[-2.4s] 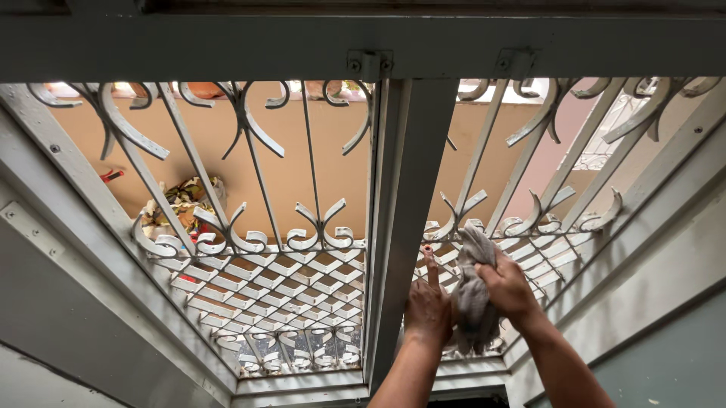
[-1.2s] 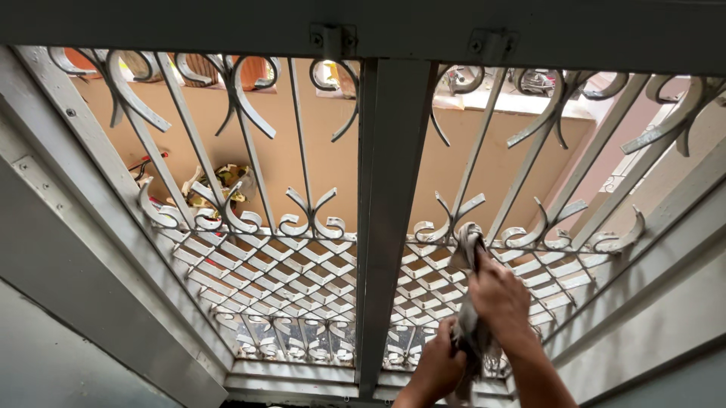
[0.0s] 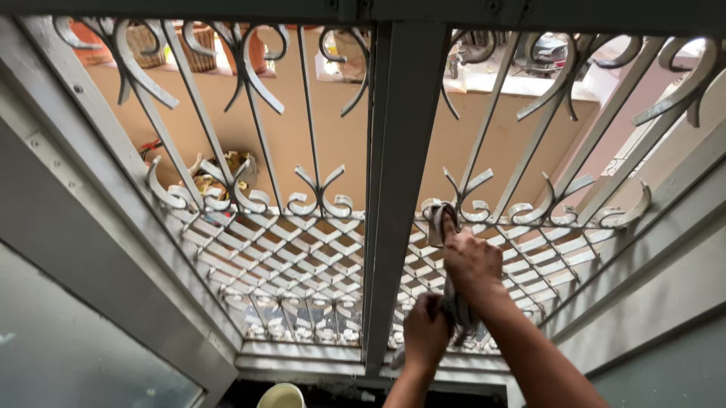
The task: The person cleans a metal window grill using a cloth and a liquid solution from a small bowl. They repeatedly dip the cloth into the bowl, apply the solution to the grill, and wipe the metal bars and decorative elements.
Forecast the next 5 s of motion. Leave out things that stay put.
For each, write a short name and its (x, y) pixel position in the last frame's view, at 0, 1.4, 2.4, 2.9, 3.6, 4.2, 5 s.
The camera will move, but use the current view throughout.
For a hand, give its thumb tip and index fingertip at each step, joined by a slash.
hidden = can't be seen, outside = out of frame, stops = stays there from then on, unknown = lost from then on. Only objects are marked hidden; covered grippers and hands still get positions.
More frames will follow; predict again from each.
grey cleaning cloth: (451, 289) (442, 316) (475, 281) (489, 226) (459, 160) (562, 155) (599, 126)
left hand: (439, 311)/(441, 304) (428, 320)/(429, 309) (444, 303)/(449, 295) (439, 263)/(436, 241) (451, 178)/(444, 150) (526, 175)/(542, 140) (574, 189)/(576, 128)
right hand: (451, 240)/(459, 244) (451, 257)/(453, 234) (496, 244)/(486, 245) (520, 187)/(503, 181) (481, 140)/(502, 123) (596, 138)/(601, 126) (630, 127)/(643, 113)

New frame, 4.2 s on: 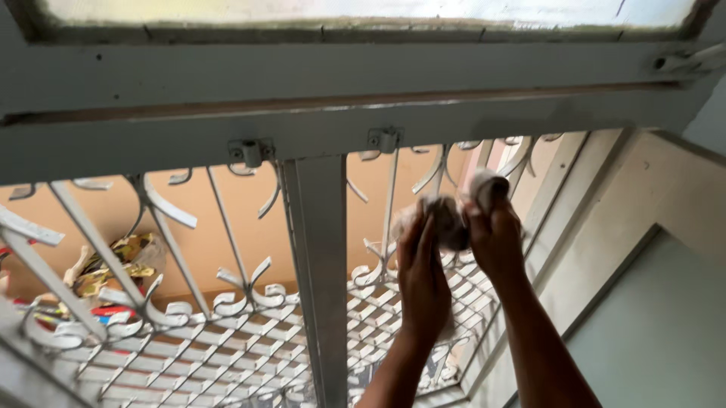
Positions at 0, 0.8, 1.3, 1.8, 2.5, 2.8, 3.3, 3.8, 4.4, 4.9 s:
grey cleaning cloth: (449, 222) (465, 192) (515, 185) (481, 169) (484, 258) (510, 172) (451, 346) (301, 225) (335, 361) (333, 333)
left hand: (429, 246)/(431, 216) (466, 243)/(450, 197) (504, 201)/(509, 177) (472, 190)/(477, 175) (471, 263)/(476, 244) (535, 187)/(560, 158) (446, 343)/(426, 319) (264, 266)/(248, 223) (251, 251)/(211, 220) (270, 251)/(235, 221)
right hand: (466, 203)/(466, 193) (484, 189)/(488, 178) (539, 164)/(540, 161) (500, 140)/(521, 109) (487, 273)/(487, 248) (507, 356)/(510, 319) (466, 361)/(470, 329) (306, 271)/(313, 218) (341, 371)/(334, 348) (348, 358)/(333, 325)

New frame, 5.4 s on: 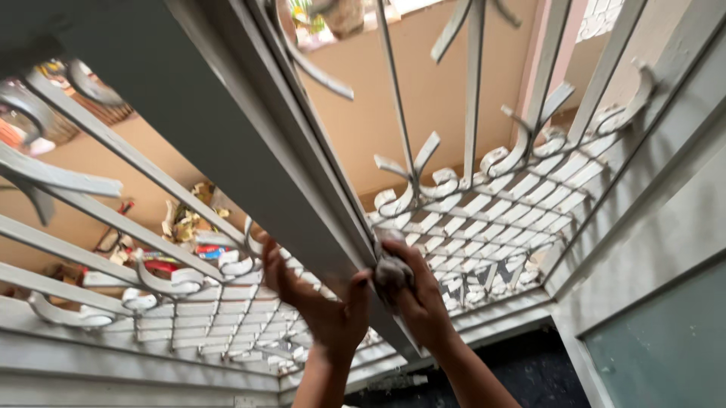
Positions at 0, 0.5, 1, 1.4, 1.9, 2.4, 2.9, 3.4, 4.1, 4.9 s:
grey cleaning cloth: (391, 267) (415, 269) (427, 269) (432, 297) (469, 269) (451, 312) (462, 260) (467, 272) (483, 308) (484, 343)
left hand: (367, 272)/(273, 248) (384, 267)/(312, 236) (396, 261)/(331, 235) (404, 269)/(335, 246) (399, 270)/(337, 248) (402, 268)/(344, 249) (403, 267)/(342, 249) (400, 268)/(341, 248) (410, 272)/(350, 253) (505, 364)/(513, 326)
right hand: (406, 290)/(392, 257) (412, 283)/(412, 254) (423, 279)/(422, 252) (428, 295)/(426, 272) (456, 290)/(449, 262) (469, 296)/(477, 290) (459, 262)/(458, 259) (462, 256)/(456, 238) (494, 263)/(480, 235) (525, 348)/(514, 318)

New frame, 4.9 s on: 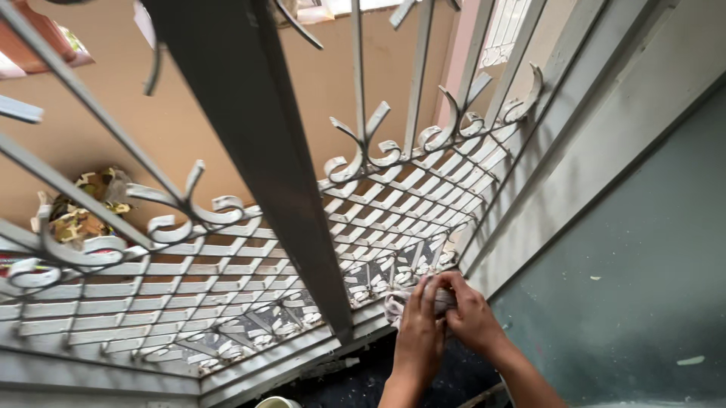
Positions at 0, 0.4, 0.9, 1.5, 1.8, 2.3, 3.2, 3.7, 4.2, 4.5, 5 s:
grey cleaning cloth: (417, 304) (448, 297) (453, 275) (420, 245) (423, 254) (427, 259) (470, 246) (475, 239) (466, 253) (462, 254) (461, 257)
left hand: (436, 318)/(440, 282) (446, 296)/(447, 289) (376, 248)/(366, 200) (362, 238)/(351, 209) (370, 239)/(355, 200) (383, 253)/(355, 203) (388, 252)/(356, 200) (388, 253)/(358, 201) (359, 233)/(348, 206) (351, 236)/(338, 224) (348, 245)/(336, 215)
right hand: (453, 305)/(441, 279) (464, 288)/(460, 292) (452, 199)/(440, 180) (411, 203)/(423, 182) (431, 191)/(450, 190) (444, 193)/(439, 177) (493, 204)/(505, 170) (488, 188)/(486, 156) (492, 210)/(504, 181) (479, 190)/(494, 158) (478, 228)/(492, 204)

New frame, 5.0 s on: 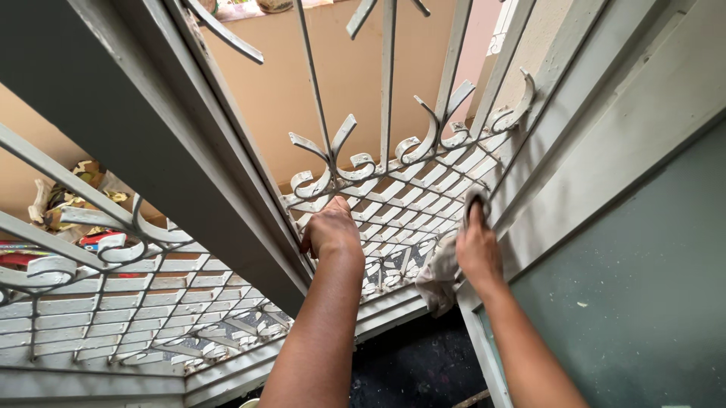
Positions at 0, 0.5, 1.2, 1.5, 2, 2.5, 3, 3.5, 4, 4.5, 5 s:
grey cleaning cloth: (446, 258) (440, 260) (431, 279) (423, 268) (419, 275) (413, 241) (405, 254) (388, 302) (389, 299) (397, 295) (390, 299)
left hand: (333, 242)/(322, 211) (337, 230)/(325, 210) (344, 219)/(330, 203) (339, 228)/(326, 202) (339, 218)/(330, 189) (344, 218)/(331, 194) (347, 216)/(336, 195) (346, 220)/(345, 184) (354, 212)/(343, 202) (364, 221)/(354, 205) (351, 261)/(345, 239)
right hand: (463, 230)/(478, 206) (449, 224)/(460, 201) (428, 244)/(435, 225) (424, 276)/(423, 252) (418, 281)/(423, 259) (406, 243)/(411, 241) (393, 262)/(398, 247) (389, 240)/(394, 239) (393, 270)/(397, 239) (402, 253)/(410, 233) (403, 255)/(405, 226)

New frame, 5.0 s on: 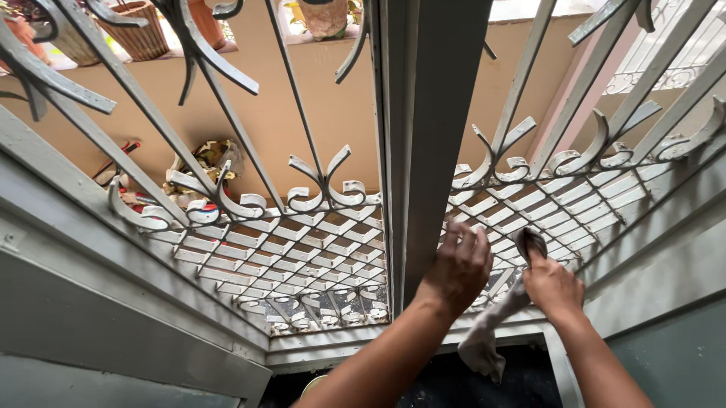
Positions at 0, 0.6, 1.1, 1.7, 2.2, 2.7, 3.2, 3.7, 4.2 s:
grey cleaning cloth: (499, 308) (486, 309) (494, 321) (490, 317) (505, 299) (506, 313) (532, 297) (537, 308) (548, 319)
left hand: (482, 261)/(479, 238) (487, 251)/(467, 244) (486, 246)/(467, 247) (511, 259)/(490, 261) (472, 294)/(460, 266) (466, 296)/(465, 262) (482, 311)/(469, 260) (482, 317)/(467, 265) (471, 314)/(465, 267)
right hand: (524, 268)/(530, 238) (508, 276)/(527, 253) (504, 288)/(507, 259) (494, 265)/(495, 265) (519, 288)/(529, 265) (521, 268)/(528, 263) (581, 270)/(607, 249) (584, 261)/(608, 247) (594, 258)/(588, 264)

